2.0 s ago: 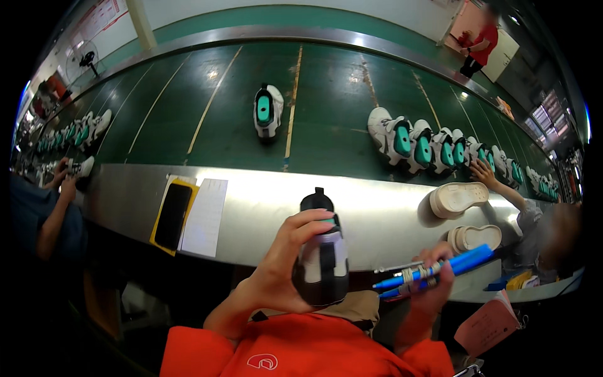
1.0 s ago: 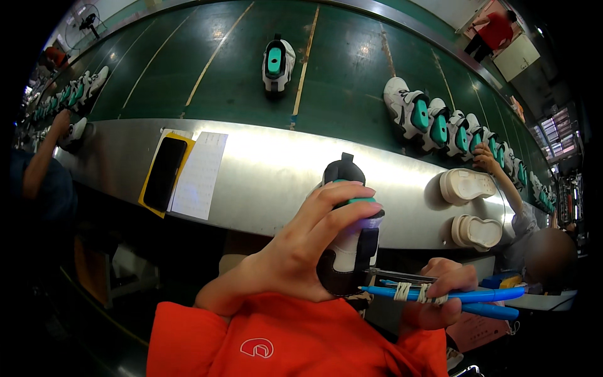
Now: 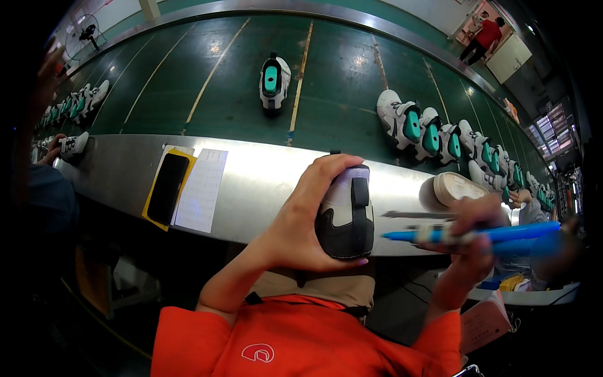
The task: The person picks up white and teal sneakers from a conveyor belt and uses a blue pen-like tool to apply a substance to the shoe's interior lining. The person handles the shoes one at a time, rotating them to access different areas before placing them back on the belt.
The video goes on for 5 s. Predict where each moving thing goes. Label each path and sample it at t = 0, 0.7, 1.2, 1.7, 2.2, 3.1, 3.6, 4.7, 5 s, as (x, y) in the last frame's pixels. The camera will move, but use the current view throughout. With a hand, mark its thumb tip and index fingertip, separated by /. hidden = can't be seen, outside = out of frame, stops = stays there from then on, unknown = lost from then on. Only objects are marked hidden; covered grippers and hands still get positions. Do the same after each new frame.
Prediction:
bundle of blue pens and metal tools: (457, 236) (390, 220) (389, 217) (390, 218) (391, 213) (395, 219) (348, 208) (310, 150) (305, 142)
white and teal sneaker: (344, 209) (285, 177) (236, 80) stops
left hand: (362, 253)/(364, 164) (307, 239)/(309, 216) (242, 80)/(237, 83) (447, 294)/(448, 275) unknown
right hand: (475, 236)/(456, 224) (404, 211)/(393, 212) (399, 209)/(390, 210) (400, 206)/(390, 207) (403, 203)/(392, 204) (401, 206)/(390, 206) (351, 200)/(345, 198) (334, 149)/(325, 144) (329, 146)/(321, 141)

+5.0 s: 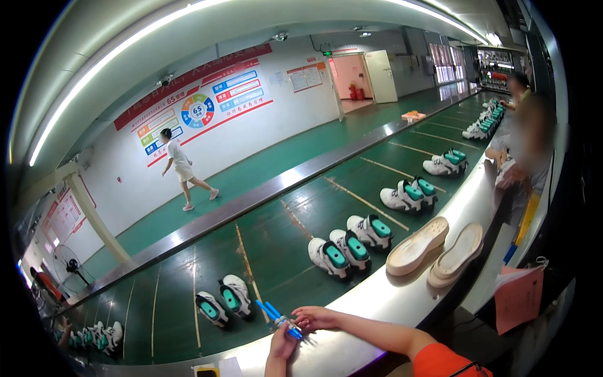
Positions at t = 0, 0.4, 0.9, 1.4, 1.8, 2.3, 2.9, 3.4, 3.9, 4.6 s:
left hand: (284, 321)/(292, 320) (276, 319)/(285, 316) (271, 325)/(277, 323) (276, 322)/(283, 319) stops
right hand: (298, 313)/(292, 314) (272, 305)/(270, 301) (336, 309)/(294, 339) (421, 329)/(364, 361) (436, 311)/(390, 342) (430, 311)/(385, 342) (409, 314)/(374, 326) (416, 310)/(393, 319) unknown

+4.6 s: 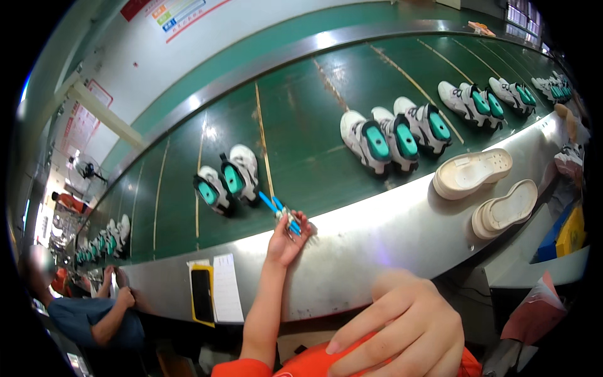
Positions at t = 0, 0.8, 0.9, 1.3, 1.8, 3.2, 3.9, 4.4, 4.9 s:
bundle of blue pens and metal tools: (285, 216) (297, 209) (305, 207) (302, 205) hidden (303, 201) stops
white and teal sneaker: (212, 190) (212, 190) (212, 190) (212, 190) (221, 181) stops
left hand: (284, 217)/(293, 215) (304, 206)/(314, 204) (309, 205)/(318, 203) (308, 201)/(317, 199) (302, 207)/(313, 201) (303, 201)/(312, 201) stops
right hand: outside (241, 171)/(254, 138) (241, 169)/(261, 141) (212, 170)/(205, 138) (215, 173)/(217, 167) (321, 195)/(316, 196) stops

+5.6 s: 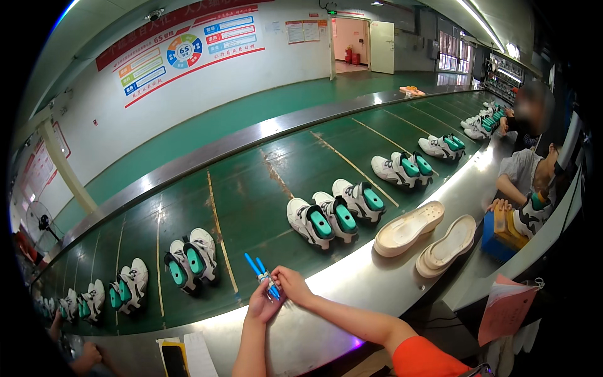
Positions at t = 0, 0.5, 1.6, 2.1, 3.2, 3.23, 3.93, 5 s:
bundle of blue pens and metal tools: (265, 278) (265, 278) (264, 278) (265, 279) (277, 290) (276, 290) (283, 290) (295, 277)
left hand: (266, 278)/(274, 277) (265, 279)/(272, 278) (264, 278)/(272, 277) (265, 279)/(272, 277) (284, 295)/(294, 297) (285, 297)/(294, 298) (256, 287)/(277, 294) (148, 290)/(143, 291)
right hand: (280, 275)/(275, 277) (278, 275)/(273, 277) (279, 275)/(274, 277) (279, 275)/(274, 278) (276, 275)/(274, 277) (275, 277)/(273, 279) (276, 279)/(273, 284) (288, 261)/(288, 269)

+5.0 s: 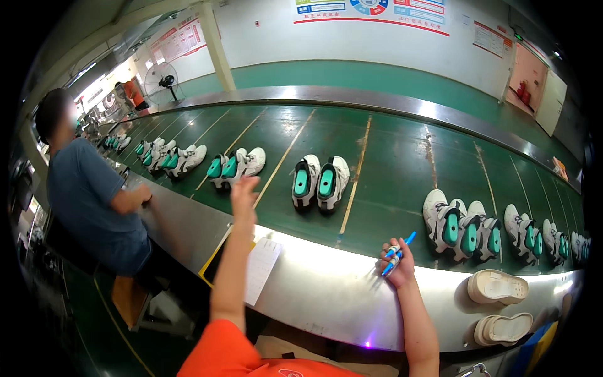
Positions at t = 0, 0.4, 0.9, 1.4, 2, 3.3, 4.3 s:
bundle of blue pens and metal tools: (395, 255) (392, 257) (389, 254) (398, 248) (392, 243) (408, 356) (432, 342)
white and teal sneaker: (244, 166) (245, 167) (252, 187) (330, 287) (339, 280) (355, 327) (350, 287)
left hand: (255, 181)/(247, 179) (247, 177)/(225, 170) (223, 198)/(233, 192) (317, 321)/(298, 290) (353, 246)/(346, 241) (380, 324)/(387, 298) (368, 256)/(361, 236)
right hand: (400, 238)/(395, 245) (397, 240)/(392, 248) (394, 238)/(389, 244) (406, 234)/(400, 240) (394, 239)/(393, 236) (395, 353)/(426, 356) (446, 334)/(441, 329)

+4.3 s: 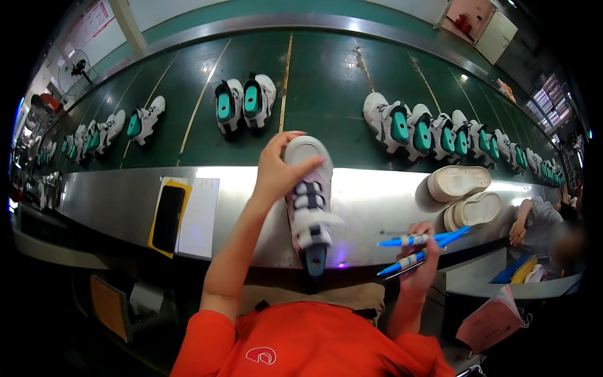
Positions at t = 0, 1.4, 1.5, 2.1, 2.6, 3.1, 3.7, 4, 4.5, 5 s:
bundle of blue pens and metal tools: (417, 250) (416, 297) (412, 295) (407, 297) (408, 296) (423, 253) (444, 235) (422, 245) (394, 243) (395, 251)
white and teal sneaker: (309, 203) (328, 248) (325, 246) (324, 245) (325, 245) (332, 233) (331, 218) (318, 247) (304, 208) (202, 171)
left hand: (320, 163)/(307, 144) (338, 286)/(348, 226) (337, 283)/(344, 224) (336, 282)/(345, 222) (335, 281)/(347, 222) (346, 268)/(350, 191) (343, 262)/(341, 174) (317, 292)/(340, 297) (304, 242)/(277, 204) (178, 196)/(183, 192)
right hand: (430, 237)/(423, 234) (438, 301)/(420, 288) (433, 300)/(418, 288) (432, 306)/(412, 288) (435, 310)/(412, 291) (418, 259)/(408, 248) (451, 231)/(441, 221) (434, 233)/(424, 236) (406, 231)/(398, 235) (407, 241)/(400, 244)

